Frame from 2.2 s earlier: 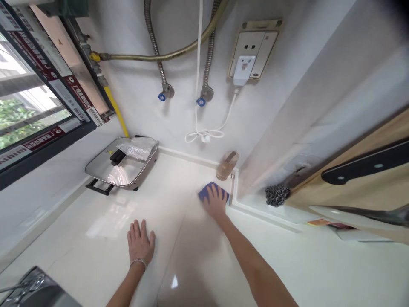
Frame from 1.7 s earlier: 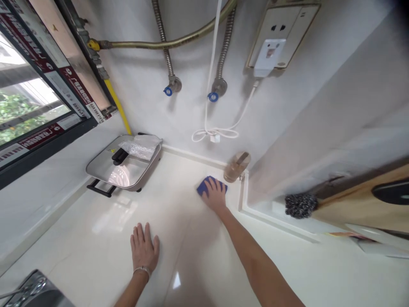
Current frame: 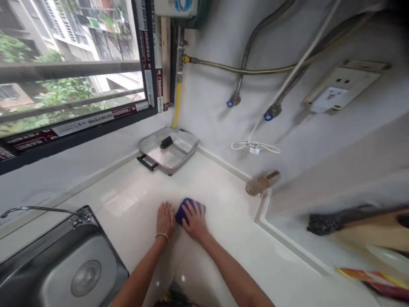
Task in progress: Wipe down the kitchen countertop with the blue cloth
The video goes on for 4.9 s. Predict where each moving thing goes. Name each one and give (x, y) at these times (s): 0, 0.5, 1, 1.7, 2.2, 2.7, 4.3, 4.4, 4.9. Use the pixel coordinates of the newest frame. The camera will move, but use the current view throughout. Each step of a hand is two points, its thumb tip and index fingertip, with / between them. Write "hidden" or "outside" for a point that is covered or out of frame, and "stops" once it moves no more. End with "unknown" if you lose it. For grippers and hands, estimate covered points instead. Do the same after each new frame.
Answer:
blue cloth: (190, 211) (249, 296) outside (189, 257) outside outside outside outside outside
left hand: (171, 213)/(171, 205) (177, 212)/(175, 204) (181, 213)/(177, 203) (181, 213)/(176, 202) (182, 213)/(178, 201) (183, 212)/(178, 201) (189, 214)/(185, 199) (189, 213)/(185, 198) (188, 211)/(183, 196)
right hand: (184, 221)/(183, 206) outside/(240, 282) outside (179, 275)/(181, 250) outside outside outside/(272, 305) outside outside

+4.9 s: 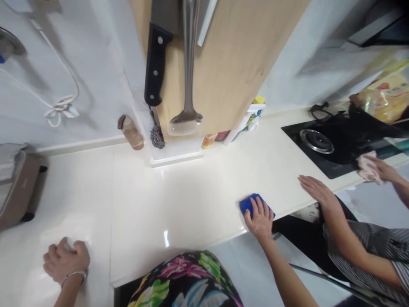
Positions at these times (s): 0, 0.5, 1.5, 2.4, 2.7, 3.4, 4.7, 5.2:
blue cloth: (256, 207) (246, 171) (217, 154) (161, 202) (137, 220) (100, 295) outside outside
left hand: (80, 241)/(64, 234) (80, 240)/(63, 238) (76, 241)/(62, 240) (78, 282)/(70, 270) outside outside outside unknown
right hand: (248, 211)/(252, 198) (238, 169)/(245, 164) (210, 157)/(214, 148) (154, 209)/(154, 194) (130, 230)/(128, 214) outside outside outside

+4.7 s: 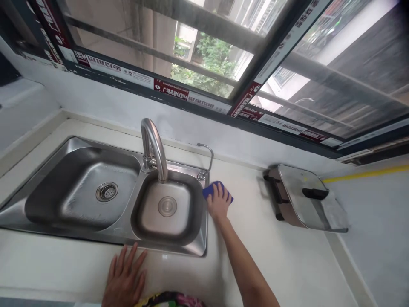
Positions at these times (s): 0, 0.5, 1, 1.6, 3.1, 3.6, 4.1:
blue cloth: (217, 192) (218, 173) (220, 170) (214, 213) (167, 216) (159, 219) (159, 210)
right hand: (210, 195)/(214, 185) (212, 175)/(215, 167) (213, 172)/(216, 164) (216, 216)/(215, 213) (164, 222)/(167, 218) (142, 224)/(146, 233) (174, 198)/(172, 199)

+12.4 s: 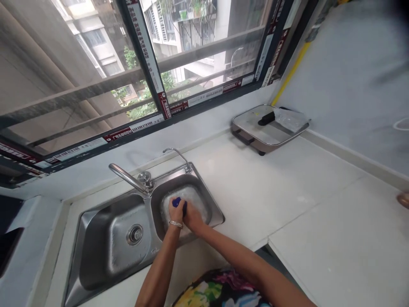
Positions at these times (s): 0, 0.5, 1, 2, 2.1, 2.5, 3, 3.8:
blue cloth: (180, 205) (179, 217) (177, 228) (176, 214) (177, 215) (176, 212) (195, 225) (278, 248)
left hand: (183, 200)/(178, 200) (171, 205)/(174, 203) (167, 215)/(175, 195) (177, 202)/(176, 202) (176, 203)/(174, 203) (171, 201)/(170, 198) (198, 225)/(193, 217) (268, 231)/(261, 224)
right hand: (183, 212)/(183, 205) (175, 225)/(174, 222) (179, 223)/(165, 231) (172, 224)/(176, 215) (173, 224)/(177, 214) (178, 218)/(179, 206) (192, 240)/(197, 221) (300, 251)/(282, 257)

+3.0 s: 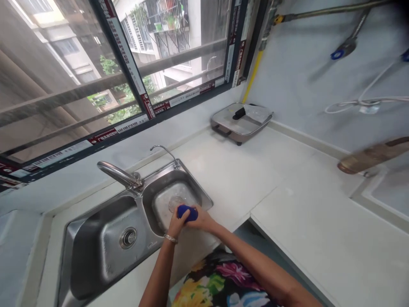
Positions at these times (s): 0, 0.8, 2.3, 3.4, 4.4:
blue cloth: (187, 212) (258, 217) (302, 212) (341, 192) (318, 224)
left hand: (190, 211)/(185, 205) (249, 204)/(244, 201) (290, 198)/(285, 197) (310, 168)/(313, 165) (242, 180)/(238, 171)
right hand: (186, 225)/(189, 209) (274, 213)/(262, 223) (329, 225)/(322, 229) (395, 203)/(382, 202) (305, 215)/(305, 201)

